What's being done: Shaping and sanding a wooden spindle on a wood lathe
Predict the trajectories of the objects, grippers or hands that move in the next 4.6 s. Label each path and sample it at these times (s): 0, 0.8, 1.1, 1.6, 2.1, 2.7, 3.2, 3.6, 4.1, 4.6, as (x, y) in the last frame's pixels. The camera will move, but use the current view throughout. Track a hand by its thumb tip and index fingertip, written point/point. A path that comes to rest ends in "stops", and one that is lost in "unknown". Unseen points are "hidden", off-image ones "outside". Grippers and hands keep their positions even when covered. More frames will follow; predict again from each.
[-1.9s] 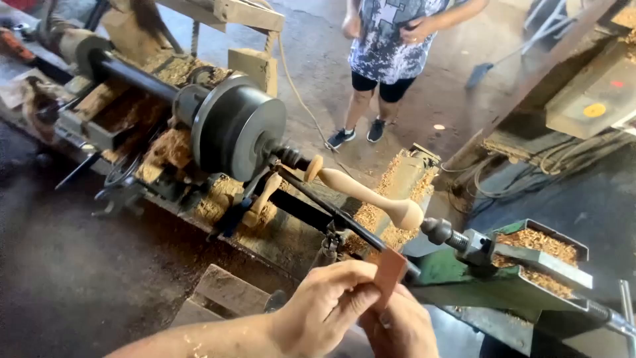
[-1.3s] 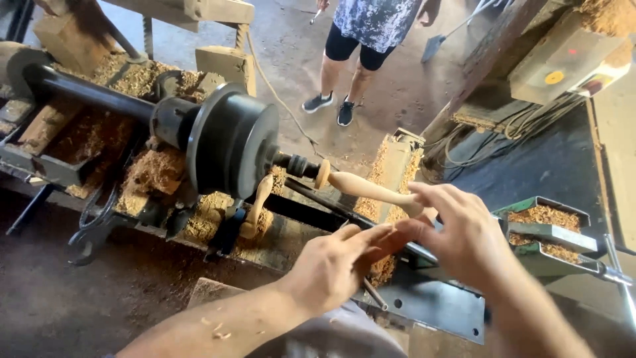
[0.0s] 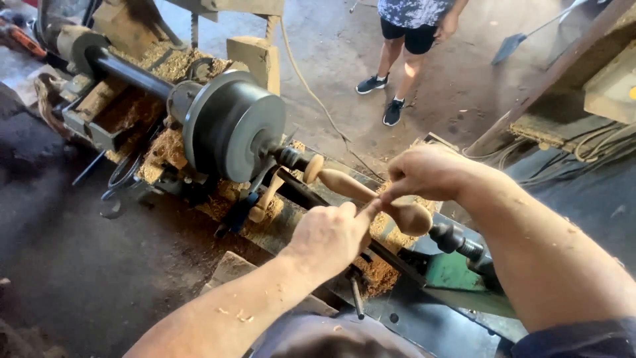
reddish-brown sandpaper strip: (374, 214) (383, 209) (382, 204) (379, 199) (377, 201) (376, 199) (370, 193) (370, 196) (374, 196) (375, 202)
left hand: (362, 217)/(372, 203) (374, 226)/(379, 211) (371, 221)/(388, 194) (368, 216)/(381, 193) (359, 211)/(375, 194) (363, 208)/(365, 200) (351, 206)/(360, 193) (357, 204)/(361, 191) (347, 208)/(364, 192) (370, 211)/(362, 206)
right hand: (378, 204)/(400, 193) (384, 206)/(405, 196) (383, 200)/(413, 191) (385, 196)/(408, 185) (377, 203)/(406, 188) (378, 198)/(413, 190) (376, 193)/(402, 182) (372, 196)/(400, 187) (377, 195)/(401, 186) (374, 203)/(408, 194)

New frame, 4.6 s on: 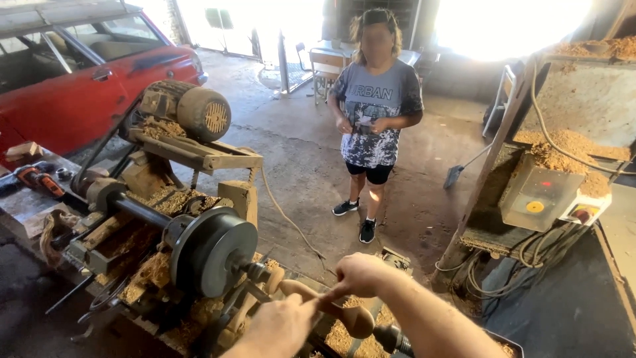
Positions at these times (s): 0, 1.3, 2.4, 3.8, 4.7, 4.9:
reddish-brown sandpaper strip: (321, 303) (334, 314) stops
left hand: (316, 311)/(312, 309) (331, 345)/(339, 317) (324, 345)/(334, 325) (326, 345)/(336, 322) (327, 351)/(342, 315) (324, 341)/(325, 332)
right hand: (318, 303)/(346, 295) (334, 316)/(357, 298) (336, 316)/(356, 300) (343, 312)/(358, 294) stops

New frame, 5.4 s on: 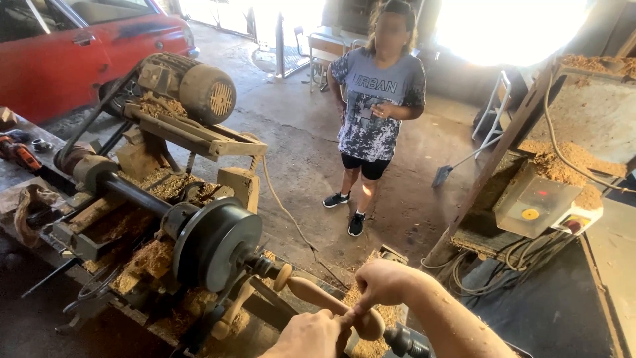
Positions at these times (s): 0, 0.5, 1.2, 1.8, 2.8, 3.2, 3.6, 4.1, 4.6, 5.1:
left hand: (339, 349)/(334, 335) (345, 351)/(347, 330) (342, 346)/(360, 312) (331, 333)/(354, 302) (350, 342)/(364, 305) (349, 342)/(364, 306) (350, 343)/(365, 304) (356, 350)/(365, 304) (364, 344)/(371, 309) (331, 334)/(365, 306)

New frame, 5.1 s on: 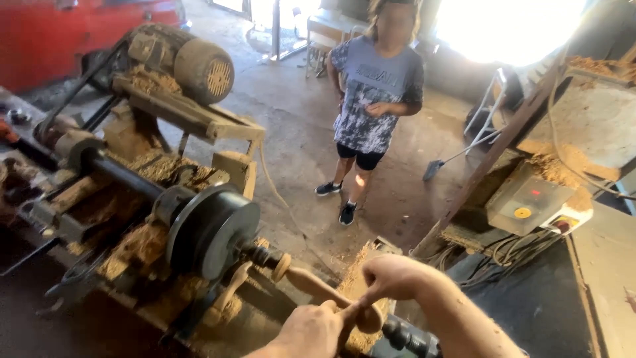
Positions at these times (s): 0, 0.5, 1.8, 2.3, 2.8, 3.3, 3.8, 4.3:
reddish-brown sandpaper strip: (351, 314) (355, 318) (322, 294) (324, 297) (318, 293) (313, 295) (305, 292) (302, 284)
left hand: (330, 328)/(365, 300) (343, 323)/(356, 312) (305, 306)/(320, 284) (308, 309)/(326, 288) (305, 302)/(312, 286) (300, 311)/(315, 287) (294, 309)/(308, 284) (297, 305)/(306, 277)
right hand: (359, 307)/(377, 290) (359, 310)/(379, 292) (322, 291)/(345, 285) (329, 294)/(348, 288) (323, 291)/(339, 286) (317, 294)/(332, 286) (308, 287)/(318, 275) (311, 285)/(309, 280)

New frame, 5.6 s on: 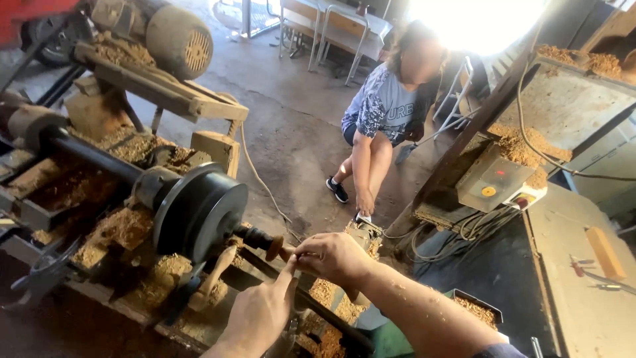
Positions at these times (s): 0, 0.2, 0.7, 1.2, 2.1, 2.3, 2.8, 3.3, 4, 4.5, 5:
reddish-brown sandpaper strip: (295, 261) (288, 261) (279, 264) (273, 264) (281, 258) (282, 260) (284, 255) (285, 255) (280, 257) (282, 257) (281, 252)
left hand: (296, 285)/(294, 256) (293, 289)/(285, 257) (282, 292)/(277, 258) (266, 295)/(273, 262) (260, 300)/(281, 256) (266, 302)/(281, 254) (278, 309)/(283, 251) (272, 296)/(280, 249) (276, 306)/(274, 253) (268, 304)/(278, 260) (258, 304)/(282, 254)
right hand: (296, 262)/(294, 254) (289, 264)/(284, 252) (280, 264)/(280, 256) (275, 259)/(274, 255) (284, 262)/(283, 255) (283, 261)/(288, 258) (284, 257)/(282, 251) (290, 260)/(290, 256) (281, 261)/(283, 258) (285, 263)/(287, 260) (280, 259)/(282, 255)

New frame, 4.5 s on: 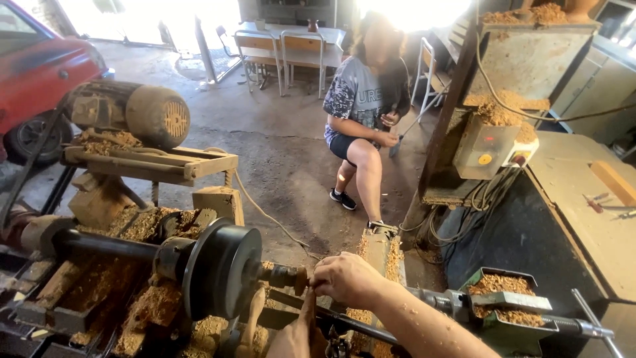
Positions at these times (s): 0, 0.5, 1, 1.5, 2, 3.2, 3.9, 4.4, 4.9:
reddish-brown sandpaper strip: (311, 286) (308, 283) (305, 284) (307, 284) (312, 285) (309, 285) (303, 288) (307, 288) (328, 291)
left hand: (311, 336)/(308, 290) (302, 340)/(309, 284) (304, 339)/(303, 282) (305, 346)/(308, 283) (306, 341)/(311, 285) (304, 333)/(307, 304) (294, 338)/(300, 287) (301, 329)/(307, 292) (316, 334)/(326, 289)
right hand: (315, 292)/(316, 289) (310, 290)/(311, 286) (307, 291)/(306, 287) (312, 291)/(308, 287) (316, 292)/(314, 287) (310, 292)/(306, 283) (309, 293)/(303, 283) (311, 294)/(306, 286) (333, 297)/(334, 291)

